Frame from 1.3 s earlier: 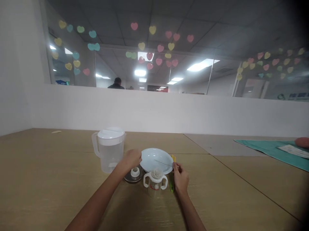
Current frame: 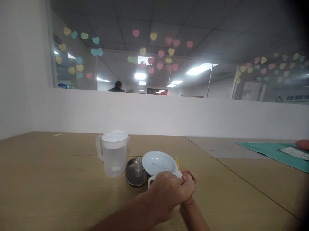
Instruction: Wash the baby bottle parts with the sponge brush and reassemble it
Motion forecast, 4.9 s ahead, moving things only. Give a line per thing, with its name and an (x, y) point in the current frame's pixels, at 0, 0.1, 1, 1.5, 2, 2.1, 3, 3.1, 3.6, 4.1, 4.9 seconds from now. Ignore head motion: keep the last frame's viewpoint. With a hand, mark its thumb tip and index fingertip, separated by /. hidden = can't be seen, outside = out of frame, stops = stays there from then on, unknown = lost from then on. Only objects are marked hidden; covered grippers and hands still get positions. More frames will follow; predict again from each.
clear baby bottle with white handles: (152, 182) (152, 183) (156, 187) (157, 187) (156, 187) (156, 187) (158, 187) (158, 187) (159, 187) (162, 189) (162, 187)
white bottle collar with nipple: (178, 175) (179, 176) (162, 175) stops
left hand: (176, 196)/(184, 194) (177, 183)/(180, 181) (160, 188)/(156, 167) (161, 190)/(158, 169) (160, 188)/(158, 173) (160, 188)/(157, 173) (163, 188)/(158, 171) (163, 188)/(157, 170) (164, 189)/(157, 169) (164, 190)/(155, 165) (165, 189)/(151, 161)

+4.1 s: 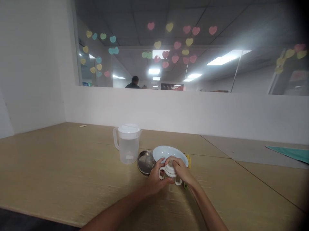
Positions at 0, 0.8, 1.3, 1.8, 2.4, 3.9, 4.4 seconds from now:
clear dome bottle cap: (149, 158) (149, 158) (149, 158) (149, 158) (150, 159) (170, 165) (170, 166)
left hand: (173, 181)/(165, 158) (173, 181)/(161, 154) (172, 178)/(162, 156) (172, 179)/(164, 157) (154, 160)/(152, 150) (169, 172)/(169, 158) (170, 174)/(170, 158)
right hand: (172, 161)/(165, 164) (174, 165)/(170, 156) (171, 168)/(169, 164) (168, 167)/(169, 157) (169, 173)/(171, 161) (168, 172)/(176, 159) (167, 172)/(175, 159)

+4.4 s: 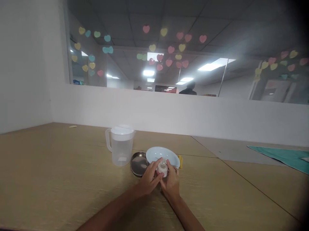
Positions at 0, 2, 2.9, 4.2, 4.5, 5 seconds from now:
white bottle collar with nipple: (163, 170) hidden (162, 169) (163, 168) (177, 164) (195, 165)
clear dome bottle cap: (163, 166) (161, 169) (158, 157) stops
right hand: (160, 172)/(167, 159) (167, 177)/(164, 176) (167, 170)/(164, 165) (167, 172)/(169, 161) (172, 167)/(180, 161) (187, 160)/(200, 166)

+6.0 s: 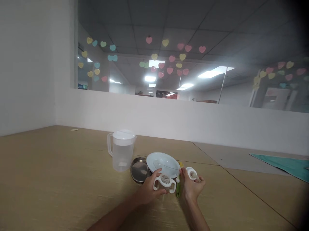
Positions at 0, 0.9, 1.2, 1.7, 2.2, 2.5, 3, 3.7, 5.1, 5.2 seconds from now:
translucent pitcher with white lid: (123, 150) (123, 150) (123, 150) (123, 150) (123, 150) (123, 150) (123, 150) (123, 150) (140, 146) (141, 154)
white bottle collar with nipple: (191, 173) (175, 166) (174, 164) (173, 174) (170, 183) (166, 181) (175, 171) (166, 171) stops
bottle straw with round disc: (166, 179) (165, 178) (165, 178) (162, 178) (159, 177) (156, 176) (153, 170) hidden hidden hidden
left hand: (166, 193)/(162, 169) (166, 193)/(164, 170) (166, 193)/(164, 171) (161, 189)/(158, 168) (156, 183)/(159, 180) (149, 168)/(151, 173) (156, 170)/(154, 168) (154, 166)/(155, 165) (137, 160)/(124, 145) (136, 161)/(124, 146)
right hand: (184, 167)/(197, 174) (172, 163)/(173, 165) (170, 165)/(174, 160) (169, 176)/(169, 168) (160, 188)/(156, 181) (161, 192)/(154, 187) (172, 167)/(176, 167) (171, 170)/(172, 170) (173, 171)/(172, 172) (173, 171)/(172, 172)

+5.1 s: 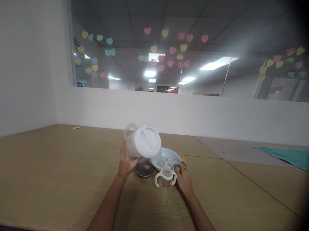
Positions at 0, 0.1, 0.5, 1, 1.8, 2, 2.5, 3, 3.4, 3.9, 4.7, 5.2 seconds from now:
translucent pitcher with white lid: (142, 142) (143, 149) (141, 142) (127, 141) (125, 144) (125, 147) stops
yellow sponge brush with green handle: (183, 160) (183, 160) (183, 160) (183, 160) (183, 168) (184, 169) (184, 168) (183, 169) (184, 169) (185, 167) (170, 161) (171, 161)
left hand: (140, 155)/(126, 141) (138, 157)/(126, 143) (140, 154)/(125, 141) (133, 151)/(115, 145) (134, 149)/(117, 144) (155, 156)/(158, 151) (161, 162)/(162, 165) (162, 162)/(163, 165) (163, 163)/(163, 167) (157, 158)/(158, 154) (156, 158)/(152, 147) (155, 154)/(146, 146)
right hand: (175, 165)/(174, 166) (176, 165)/(174, 166) (176, 165)/(174, 166) (176, 165)/(175, 166) (181, 174)/(182, 171) (183, 174)/(186, 169) (183, 175)/(186, 170) (182, 174)/(184, 169) (182, 174)/(183, 169) (185, 172)/(185, 169) (181, 167)/(175, 164) (182, 167)/(176, 163)

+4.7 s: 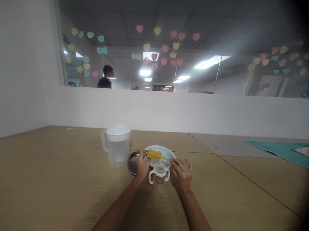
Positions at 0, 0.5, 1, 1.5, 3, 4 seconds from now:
yellow sponge brush with green handle: (162, 158) (164, 158) (165, 161) (168, 154) (171, 159) (167, 158)
bottle straw with round disc: (146, 153) (146, 153) (143, 149) (136, 154) (135, 160) (135, 160)
left hand: (150, 155)/(146, 145) (148, 151)/(140, 144) (142, 147)/(136, 141) (137, 145)/(131, 142) (152, 161)/(153, 162) (155, 163)/(155, 156)
right hand: (174, 162)/(169, 160) (175, 163)/(170, 160) (178, 164)/(171, 161) (180, 163)/(177, 157) (185, 167)/(181, 165) (181, 163)/(178, 162)

